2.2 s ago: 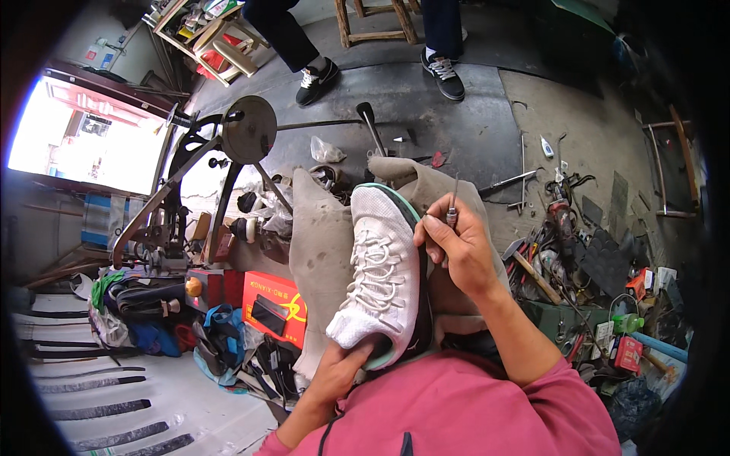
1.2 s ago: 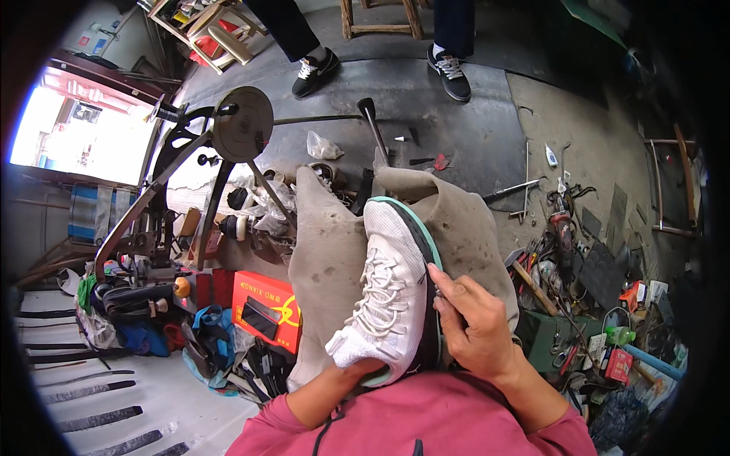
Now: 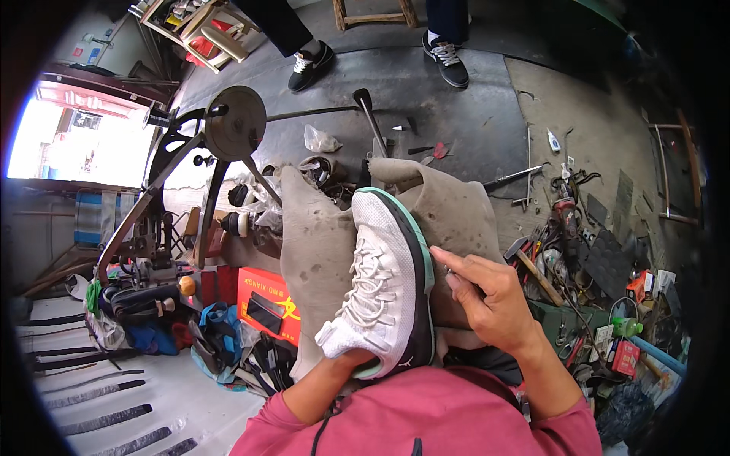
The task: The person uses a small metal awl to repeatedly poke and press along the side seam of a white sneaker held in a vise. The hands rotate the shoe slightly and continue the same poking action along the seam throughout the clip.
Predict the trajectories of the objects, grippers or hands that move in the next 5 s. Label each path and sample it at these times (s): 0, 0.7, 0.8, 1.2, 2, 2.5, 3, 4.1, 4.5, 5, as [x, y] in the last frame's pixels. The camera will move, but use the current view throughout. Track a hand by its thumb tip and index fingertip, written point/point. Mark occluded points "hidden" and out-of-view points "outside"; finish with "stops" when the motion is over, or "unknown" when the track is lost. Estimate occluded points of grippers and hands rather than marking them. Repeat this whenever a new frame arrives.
white sneaker with black and mint sole: [383, 285] [392, 283] [395, 283] [395, 283] [396, 283] [397, 282] [399, 283] [403, 286] [408, 297] [402, 290]
small metal stitching awl: [449, 270] [453, 256] [454, 256] [455, 259] [454, 258] [453, 258] [454, 256] [452, 244] [469, 264] [448, 246]
left hand: [402, 308]/[410, 279] [409, 320]/[418, 288] [408, 322]/[417, 287] [402, 320]/[411, 286] [404, 320]/[408, 286] [405, 328]/[408, 290] [398, 314]/[412, 291] [403, 332]/[407, 292] [390, 340]/[401, 305] [395, 342]/[411, 302]
right hand: [453, 282]/[436, 251] [465, 270]/[438, 244] [466, 270]/[439, 244] [465, 272]/[439, 246] [467, 269]/[440, 245] [461, 270]/[436, 242] [463, 270]/[436, 244] [472, 255]/[442, 244] [484, 268]/[452, 260] [456, 259]/[442, 249]

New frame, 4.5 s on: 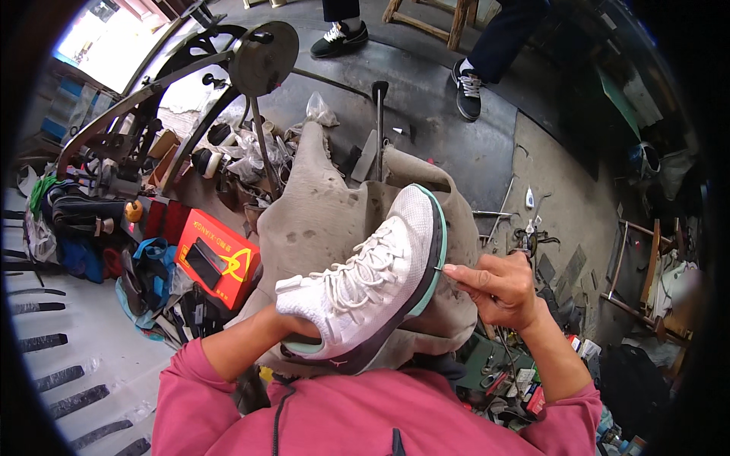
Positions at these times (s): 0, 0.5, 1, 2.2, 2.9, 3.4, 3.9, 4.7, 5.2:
white sneaker with black and mint sole: [374, 290] [372, 282] [371, 281] [397, 285] [390, 262] [378, 271] [376, 268] stops
small metal stitching awl: [454, 276] [443, 255] [448, 261] [451, 257] [455, 244] [450, 246] stops
left hand: [346, 327]/[365, 295] [355, 330]/[377, 295] [352, 332]/[381, 300] [370, 342]/[393, 313] [361, 316]/[380, 293] [318, 314]/[312, 303] [307, 317]/[299, 306] [307, 320]/[303, 315] [302, 319]/[299, 315]
right hand: [462, 284]/[444, 268] [449, 269]/[436, 255] [455, 272]/[444, 260] [446, 260]/[449, 261] [449, 250]/[446, 245] [446, 247]/[440, 245] [447, 249]/[440, 245] [447, 254]/[439, 249] [448, 257]/[441, 249]

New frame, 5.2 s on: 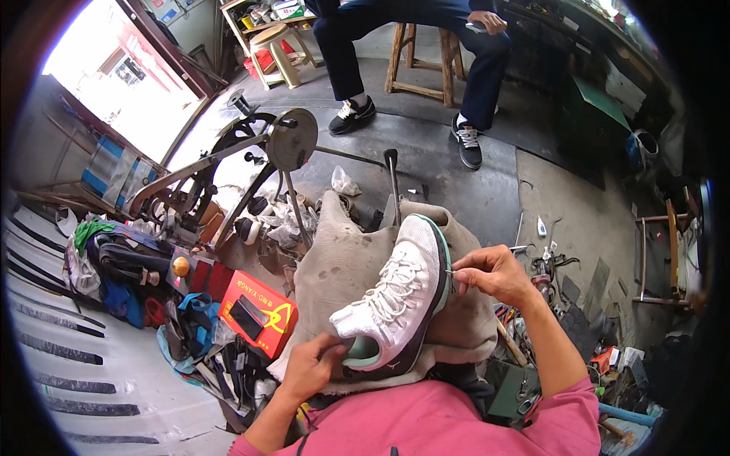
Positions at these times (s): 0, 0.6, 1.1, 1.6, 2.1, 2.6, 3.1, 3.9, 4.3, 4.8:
white sneaker with black and mint sole: [399, 299] [402, 298] [399, 296] [399, 299] [398, 300] [429, 295] [439, 290] [409, 302] [395, 301] [396, 300]
small metal stitching awl: [457, 272] [461, 272] [458, 274] [457, 274] [455, 275] [475, 272] [477, 264] [459, 265] [458, 264] [452, 263]
left hand: [339, 347]/[337, 346] [294, 332]/[289, 321] [336, 341]/[330, 332] [334, 353]/[328, 351] [366, 342]/[374, 327] [432, 323]/[444, 311] [448, 308]/[460, 293] [419, 326]/[432, 308] [395, 329]/[408, 310] [388, 331]/[398, 308]
right hand: [456, 276]/[451, 272] [462, 273]/[457, 272] [457, 276]/[453, 273] [455, 277]/[452, 273] [455, 278]/[455, 276] [472, 276]/[478, 275] [475, 273]/[481, 268] [441, 279]/[467, 261] [434, 278]/[469, 263] [433, 277]/[464, 263]

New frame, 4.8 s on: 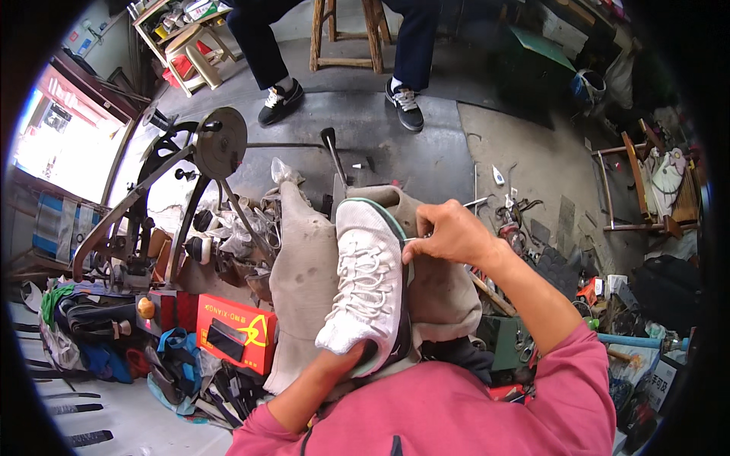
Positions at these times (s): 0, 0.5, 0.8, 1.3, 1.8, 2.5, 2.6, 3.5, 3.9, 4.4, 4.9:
small metal stitching awl: [420, 238] [438, 224] [464, 243] [521, 257] [425, 245] [434, 261] [434, 263] [434, 265] [433, 266] [428, 266] [425, 258]
thin dark sewing thread: hidden hidden [432, 240] [458, 244] [440, 237] [413, 226] [414, 228] [409, 224] [410, 235] [411, 249] hidden
left hand: [370, 320]/[373, 295] [365, 315]/[364, 287] [362, 317]/[369, 296] [357, 326]/[365, 308] [335, 352]/[340, 342] [284, 294]/[286, 279] [317, 277]/[325, 264] [350, 193]/[359, 200] [289, 249]/[281, 222] [391, 254]/[398, 243] [377, 231]/[376, 225]
right hand: [403, 258]/[431, 234] [413, 241]/[452, 233] [458, 246]/[455, 239] [533, 223]/[524, 252] [392, 267]/[421, 244] [437, 252]/[425, 256] [439, 254]/[424, 255] [439, 253]/[424, 252] [439, 251]/[424, 254] [435, 258]/[419, 253] [417, 263]/[412, 256]

